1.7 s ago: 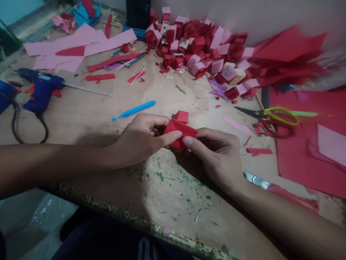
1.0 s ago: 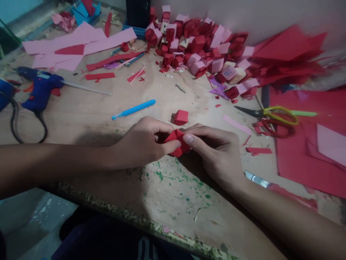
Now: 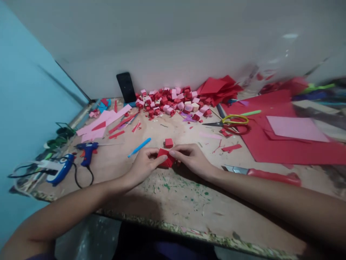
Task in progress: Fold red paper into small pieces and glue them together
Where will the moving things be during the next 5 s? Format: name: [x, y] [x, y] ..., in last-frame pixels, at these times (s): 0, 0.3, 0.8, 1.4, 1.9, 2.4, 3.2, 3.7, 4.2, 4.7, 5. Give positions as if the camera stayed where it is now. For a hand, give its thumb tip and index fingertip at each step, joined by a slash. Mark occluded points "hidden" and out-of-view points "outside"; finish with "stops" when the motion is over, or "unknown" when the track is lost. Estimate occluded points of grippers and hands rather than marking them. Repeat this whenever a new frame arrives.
left hand: [169, 156]/[169, 159] [167, 158]/[168, 159] [164, 155]/[163, 159] [163, 158]/[158, 154] [164, 161]/[161, 159] [164, 163]/[161, 160] [166, 162]/[166, 158] [161, 159]/[163, 154] [158, 153]/[162, 158] [163, 155]/[161, 163] [164, 158]/[163, 162]
right hand: [168, 151]/[169, 158] [167, 152]/[169, 162] [164, 159]/[166, 161] [167, 156]/[166, 158] [165, 159]/[163, 159] [164, 159]/[162, 157] [164, 158]/[164, 157] [165, 156]/[165, 156] [165, 156]/[166, 157] [165, 155]/[166, 159] [165, 158]/[165, 162]

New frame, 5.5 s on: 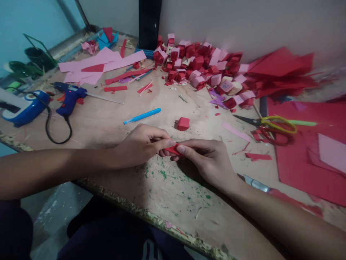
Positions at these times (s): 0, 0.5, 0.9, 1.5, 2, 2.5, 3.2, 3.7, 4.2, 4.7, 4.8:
red paper being folded: [174, 149] [175, 147] [179, 140] [183, 133] [183, 131] [183, 134] [181, 136] [177, 143] [177, 144] [181, 135] [181, 136]
left hand: [175, 142]/[173, 152] [175, 139]/[173, 149] [178, 140]/[176, 127] [183, 143]/[173, 134] [176, 133]/[179, 124] [178, 138]/[175, 133] [177, 135]/[177, 129] [175, 138]/[176, 136] [171, 138]/[174, 144] [182, 139]/[178, 136] [179, 137]/[177, 139]
right hand: [175, 146]/[171, 152] [178, 143]/[174, 146] [183, 140]/[181, 130] [181, 142]/[183, 123] [188, 135]/[188, 122] [184, 136]/[185, 132] [184, 136]/[182, 139] [180, 139]/[174, 135] [185, 135]/[177, 133] [182, 136]/[180, 133] [181, 137]/[180, 133]

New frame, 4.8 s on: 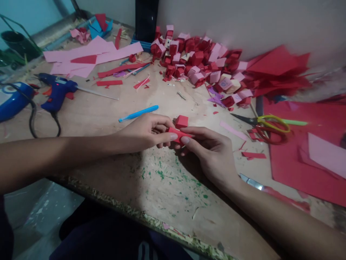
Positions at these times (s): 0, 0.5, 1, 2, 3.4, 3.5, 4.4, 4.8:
red paper being folded: [180, 135] [178, 135] [178, 136] [177, 134] [172, 151] [171, 150] [176, 136] [176, 136]
left hand: [178, 137]/[176, 138] [173, 131]/[178, 135] [173, 130]/[178, 135] [178, 127]/[174, 132] [176, 142]/[172, 148] [176, 139]/[171, 146] [177, 143]/[180, 130] [176, 128]/[179, 133]
right hand: [180, 136]/[179, 132] [177, 138]/[175, 137] [181, 134]/[174, 138] [178, 136]/[176, 140] [173, 144]/[170, 147] [173, 143]/[171, 148] [184, 132]/[182, 141] [179, 137]/[178, 134]

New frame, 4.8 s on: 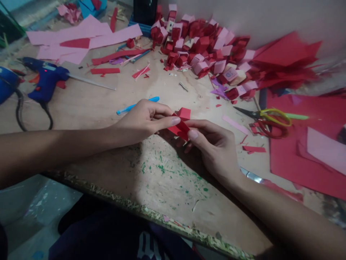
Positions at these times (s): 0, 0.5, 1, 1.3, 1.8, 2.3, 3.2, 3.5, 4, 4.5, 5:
red paper being folded: [180, 129] [183, 132] [188, 126] [187, 128] [189, 129] [188, 122] [188, 116] [187, 120] stops
left hand: [181, 120]/[182, 126] [177, 124]/[181, 115] [179, 138]/[183, 139] [180, 140]/[185, 142] [181, 137]/[182, 137] [182, 130]/[184, 130] [179, 122]/[177, 123] [177, 122]/[174, 123] [180, 126]/[180, 126] [179, 122]/[173, 134] [180, 124]/[174, 134]
right hand: [184, 130]/[182, 127] [182, 130]/[183, 138] [187, 128]/[187, 133] [188, 127]/[188, 133] [187, 128]/[186, 136] [199, 123]/[200, 116] [189, 128]/[193, 130] [188, 128]/[193, 130] [189, 128]/[198, 128] [184, 128]/[185, 124] [183, 127]/[183, 134]

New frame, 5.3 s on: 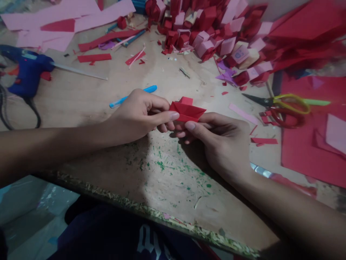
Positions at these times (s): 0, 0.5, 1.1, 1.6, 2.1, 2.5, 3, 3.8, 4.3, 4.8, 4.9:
red paper being folded: [187, 112] [186, 110] [183, 105] [182, 110] [189, 113] [188, 113] [188, 121] [180, 131] [175, 131] [180, 126] [180, 126]
left hand: [179, 115]/[173, 126] [178, 113]/[173, 126] [178, 108]/[172, 123] [175, 111]/[170, 124] [179, 115]/[172, 129] [176, 117]/[167, 128] [176, 125]/[171, 134] [182, 122]/[176, 123] [175, 112]/[179, 108] [180, 134]/[187, 113] [174, 124]/[185, 108]
right hand: [184, 120]/[185, 127] [187, 117]/[184, 123] [186, 120]/[194, 118] [184, 119]/[191, 122] [181, 120]/[181, 129] [181, 119]/[181, 132] [179, 122]/[178, 136] [179, 121]/[175, 130] [179, 126]/[182, 131] [182, 120]/[182, 124] [180, 121]/[182, 124]

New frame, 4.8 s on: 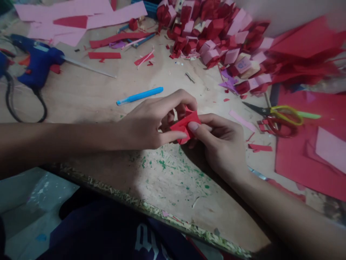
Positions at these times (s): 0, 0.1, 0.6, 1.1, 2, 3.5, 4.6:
red paper being folded: [185, 127] [185, 127] [186, 128] [192, 124] [193, 105] [190, 118] [190, 120]
left hand: [184, 134]/[193, 115] [179, 125]/[191, 110] [169, 125]/[188, 119] [185, 132]/[188, 132] [184, 112]/[183, 114] [183, 120]/[183, 125] [181, 122]/[182, 127]
right hand: [187, 121]/[186, 126] [186, 123]/[186, 126] [188, 121]/[187, 125] [193, 118]/[192, 121] [193, 120]/[195, 120] [192, 120]/[190, 118] [190, 122]/[186, 124]

